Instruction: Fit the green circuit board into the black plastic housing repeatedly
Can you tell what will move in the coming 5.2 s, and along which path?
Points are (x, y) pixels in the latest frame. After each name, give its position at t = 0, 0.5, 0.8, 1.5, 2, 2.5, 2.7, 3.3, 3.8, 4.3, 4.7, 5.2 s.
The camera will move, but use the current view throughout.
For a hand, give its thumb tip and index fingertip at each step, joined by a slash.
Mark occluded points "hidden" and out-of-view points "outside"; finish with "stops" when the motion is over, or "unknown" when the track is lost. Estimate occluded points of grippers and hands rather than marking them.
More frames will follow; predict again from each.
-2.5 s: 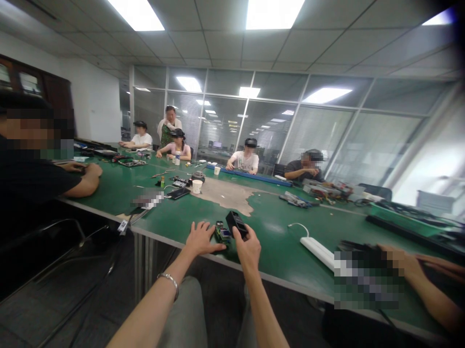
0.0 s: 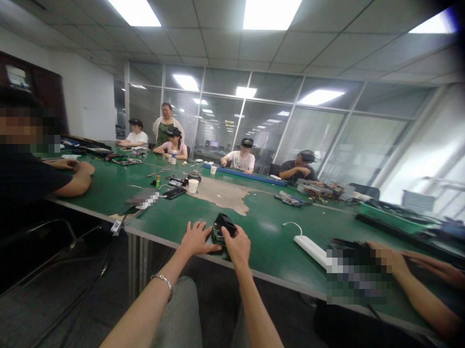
black plastic housing: (225, 226) (221, 230) (221, 233) (237, 236) (238, 237) (223, 227) (220, 226) (220, 224) (218, 227) (218, 231) (218, 232) (224, 222)
right hand: (226, 227)/(232, 225) (218, 236)/(230, 229) (220, 238)/(227, 237) (237, 237)/(245, 235) (238, 241)/(246, 237) (223, 231)/(228, 227) (220, 232)/(226, 227) (220, 228)/(225, 223) (219, 231)/(223, 229) (216, 237)/(224, 233) (217, 236)/(223, 235) (227, 224)/(232, 222)

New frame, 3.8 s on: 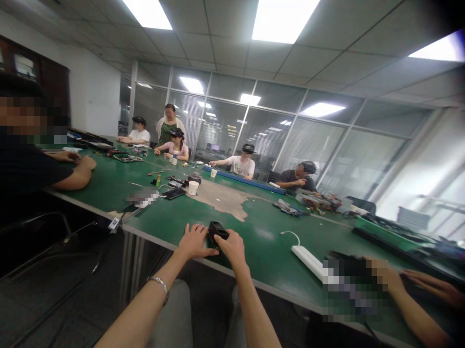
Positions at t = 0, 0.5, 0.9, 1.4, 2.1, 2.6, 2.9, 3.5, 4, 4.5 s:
black plastic housing: (218, 232) (217, 236) (217, 236) (224, 227) (239, 245) (235, 233) (227, 230) (217, 237) (219, 237) (237, 232)
right hand: (218, 235)/(223, 234) (216, 241)/(223, 238) (216, 241)/(223, 240) (227, 229)/(232, 227) (237, 249)/(255, 244) (234, 237)/(241, 235) (227, 233)/(234, 231) (216, 243)/(224, 234) (218, 241)/(227, 235) (237, 234)/(245, 230)

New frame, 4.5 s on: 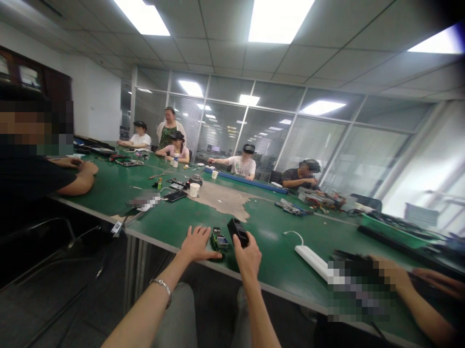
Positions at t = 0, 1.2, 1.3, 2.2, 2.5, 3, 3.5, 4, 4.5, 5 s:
black plastic housing: (238, 233) (225, 232) (225, 231) (219, 238) (219, 238) (236, 243) (236, 242) (224, 231) (218, 238) (222, 232)
right hand: (238, 236)/(246, 232) (226, 234)/(231, 233) (225, 234)/(230, 232) (218, 244)/(228, 237) (219, 242)/(225, 238) (235, 246)/(244, 242) (236, 245)/(245, 241) (225, 234)/(231, 230) (217, 246)/(228, 235) (223, 236)/(230, 229)

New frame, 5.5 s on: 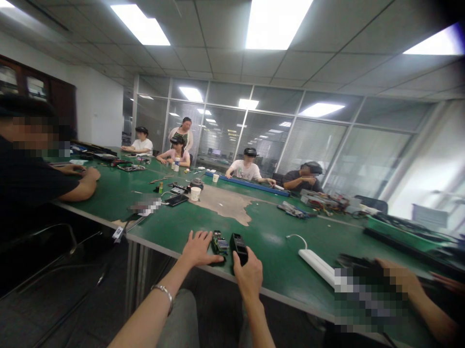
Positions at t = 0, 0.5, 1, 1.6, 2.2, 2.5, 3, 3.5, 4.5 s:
black plastic housing: (239, 248) (239, 242) (222, 235) (219, 242) (234, 235) (238, 246) (238, 247) (224, 236) (221, 243)
right hand: (237, 253)/(248, 247) (239, 245)/(248, 241) (222, 239)/(228, 232) (219, 245)/(226, 241) (234, 238)/(242, 234) (235, 250)/(250, 243) (239, 248)/(247, 245) (225, 238)/(230, 233) (222, 246)/(228, 241)

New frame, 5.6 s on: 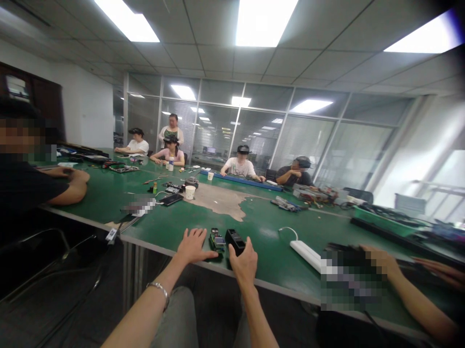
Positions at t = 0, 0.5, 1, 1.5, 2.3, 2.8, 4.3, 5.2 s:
black plastic housing: (235, 243) (232, 242) (227, 232) (218, 238) (225, 227) (231, 241) (212, 236) (232, 241)
right hand: (233, 245)/(250, 237) (233, 246)/(241, 239) (229, 235)/(235, 231) (218, 239)/(225, 232) (225, 230)/(232, 225) (228, 245)/(242, 237) (210, 242)/(220, 234) (230, 244)/(243, 237)

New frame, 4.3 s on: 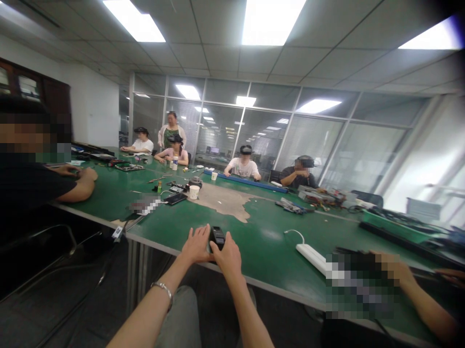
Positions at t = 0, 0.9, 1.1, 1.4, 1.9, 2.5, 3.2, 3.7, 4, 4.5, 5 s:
black plastic housing: (217, 238) (237, 243) (236, 243) (236, 243) (233, 232) (217, 238) (233, 231) (232, 243) (232, 243) (235, 237) (221, 231)
left hand: (215, 255)/(211, 226) (222, 255)/(214, 234) (223, 256)/(215, 236) (222, 255)/(214, 236) (221, 257)/(213, 235) (215, 254)/(211, 228) (219, 255)/(209, 227) (221, 256)/(212, 231) (222, 257)/(213, 236) (221, 257)/(213, 235) (217, 255)/(209, 227)
right hand: (215, 244)/(225, 235) (235, 246)/(248, 240) (234, 247)/(248, 240) (234, 247)/(245, 241) (234, 235)/(240, 233) (214, 245)/(221, 237) (232, 234)/(240, 230) (232, 245)/(243, 238) (233, 247)/(242, 240) (239, 241)/(243, 238) (222, 235)/(229, 230)

